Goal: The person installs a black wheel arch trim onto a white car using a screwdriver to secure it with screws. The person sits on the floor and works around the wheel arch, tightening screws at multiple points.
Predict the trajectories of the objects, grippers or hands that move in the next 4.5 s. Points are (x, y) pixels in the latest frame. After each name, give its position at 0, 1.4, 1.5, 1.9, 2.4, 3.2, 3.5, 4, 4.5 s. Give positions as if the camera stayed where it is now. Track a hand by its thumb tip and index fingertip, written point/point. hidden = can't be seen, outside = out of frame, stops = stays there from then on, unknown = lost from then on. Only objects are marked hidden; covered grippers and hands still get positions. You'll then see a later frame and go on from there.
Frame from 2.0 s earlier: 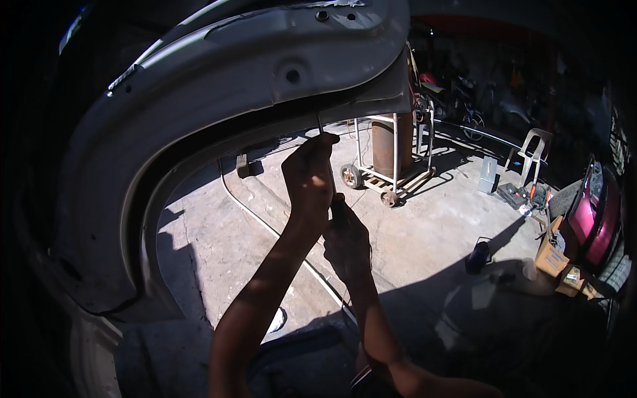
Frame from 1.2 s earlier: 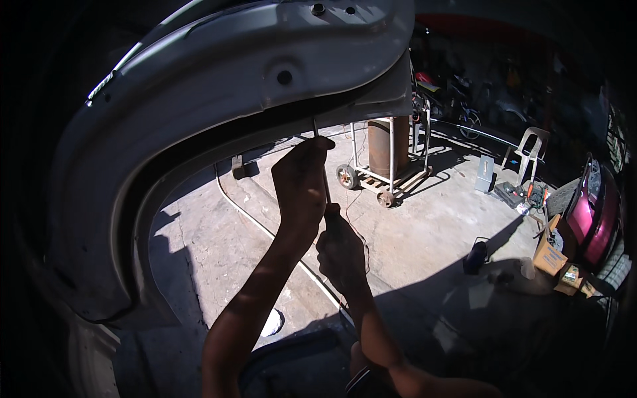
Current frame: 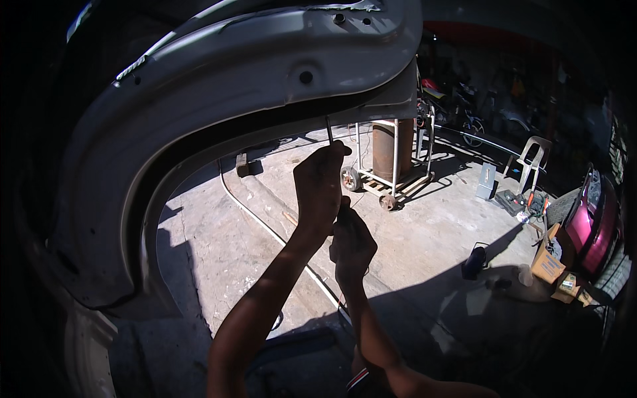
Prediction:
left hand: (338, 146)/(347, 156) (342, 150)/(348, 156) (339, 150)/(344, 155) (343, 153)/(341, 158) (341, 158)/(343, 159) (342, 154)/(344, 161) (356, 167)/(351, 175) (351, 165)/(351, 169) (341, 168)/(346, 184)
right hand: (336, 228)/(343, 199) (338, 241)/(353, 204) (330, 238)/(338, 204) (349, 231)/(353, 219) (335, 231)/(354, 215) (366, 233)/(338, 204) (339, 233)/(349, 208) (338, 239)/(345, 208) (366, 228)/(334, 212)

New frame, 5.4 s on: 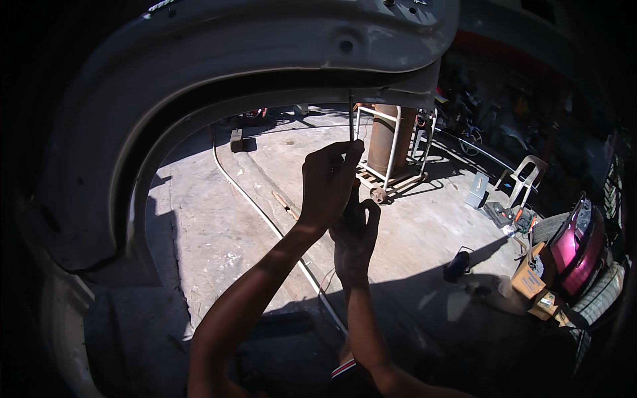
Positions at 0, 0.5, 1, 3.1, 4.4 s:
long screwdriver with dark handle: (352, 171) (350, 169) (344, 174) (292, 182) (285, 175)
left hand: (357, 146)/(360, 155) (358, 133)/(360, 142) (332, 96)/(333, 113) (224, 265)/(224, 271) (235, 231)/(246, 225)
right hand: (333, 220)/(352, 200) (348, 215)/(352, 193) (344, 204)/(350, 187) (291, 211)/(304, 186) (286, 217)/(296, 178)

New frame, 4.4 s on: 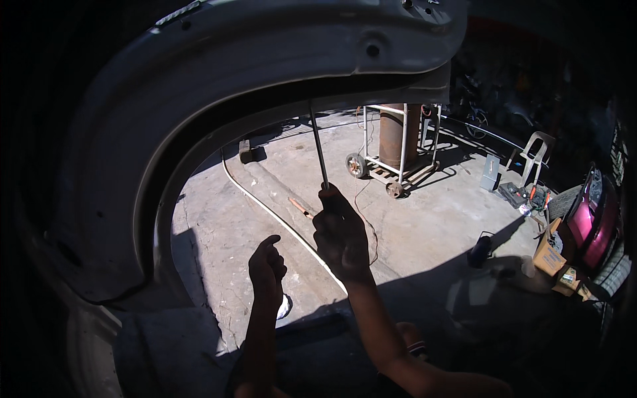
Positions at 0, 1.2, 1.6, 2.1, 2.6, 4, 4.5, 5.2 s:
long screwdriver with dark handle: (325, 181) (332, 181) (326, 182) (333, 185) (334, 188) (339, 181) (333, 183) (342, 191)
left hand: (272, 242)/(281, 234) (328, 148)/(333, 147) (324, 144)/(332, 146) (326, 142)/(336, 142) (330, 141)/(343, 140) (344, 146)/(349, 169) (338, 145)/(343, 163) (338, 142)/(342, 149)
right hand: (331, 225)/(336, 183) (316, 228)/(336, 188) (318, 226)/(339, 185) (343, 229)/(325, 199) (348, 247)/(333, 213) (336, 247)/(349, 204) (337, 258)/(337, 216) (331, 261)/(330, 220)

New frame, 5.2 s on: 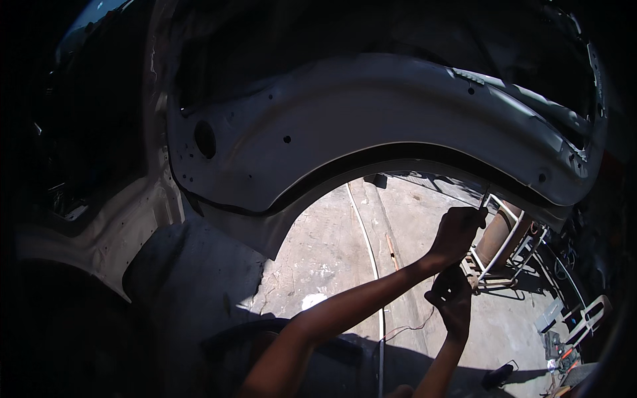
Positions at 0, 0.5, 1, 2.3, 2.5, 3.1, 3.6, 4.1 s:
left hand: (480, 215)/(478, 221) (481, 216)/(481, 221) (481, 217)/(481, 220) (430, 271)/(441, 285) (428, 273)/(432, 289) (440, 283)/(443, 292) (422, 271)/(441, 290) (422, 270)/(442, 294)
right hand: (425, 293)/(440, 264) (427, 294)/(440, 269) (424, 291)/(448, 270) (463, 239)/(456, 232) (462, 238)/(454, 231) (443, 254)/(452, 234) (441, 259)/(459, 231) (437, 262)/(450, 234)

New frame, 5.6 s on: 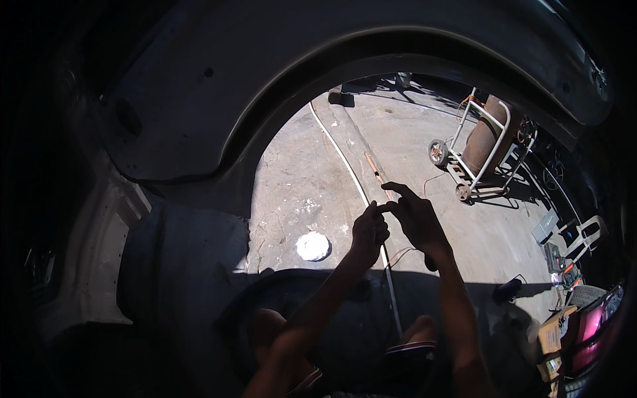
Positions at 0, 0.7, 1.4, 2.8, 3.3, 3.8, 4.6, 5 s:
long screwdriver with dark handle: (410, 229) (333, 188) (344, 165) (341, 161) (339, 153) (342, 150) (344, 163) (338, 165)
left hand: (378, 206)/(387, 211) (321, 164)/(334, 166) (318, 112)/(323, 104) (306, 106)/(322, 107) (324, 113)/(335, 121) (318, 109)/(334, 118) (322, 112)/(338, 137) (312, 115)/(333, 139)
right hand: (391, 203)/(385, 186) (360, 226)/(356, 202) (360, 196)/(357, 175) (346, 194)/(345, 174) (346, 196)/(346, 165) (354, 181)/(351, 163) (368, 212)/(352, 177) (357, 212)/(343, 180)

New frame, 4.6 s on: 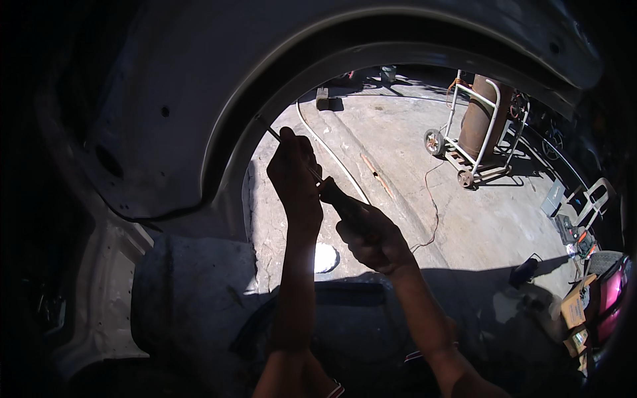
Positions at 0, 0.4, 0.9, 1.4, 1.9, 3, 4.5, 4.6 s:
left hand: (286, 129)/(309, 152) (276, 135)/(305, 155) (287, 136)/(312, 153) (283, 138)/(307, 151) (286, 143)/(303, 146) (283, 137)/(302, 138) (300, 132)/(316, 169) (307, 131)/(320, 170)
right hand: (351, 227)/(329, 193) (339, 230)/(321, 197) (345, 211)/(343, 182) (341, 215)/(339, 188) (336, 216)/(333, 190) (352, 201)/(343, 181) (357, 224)/(355, 200) (356, 223)/(360, 197)

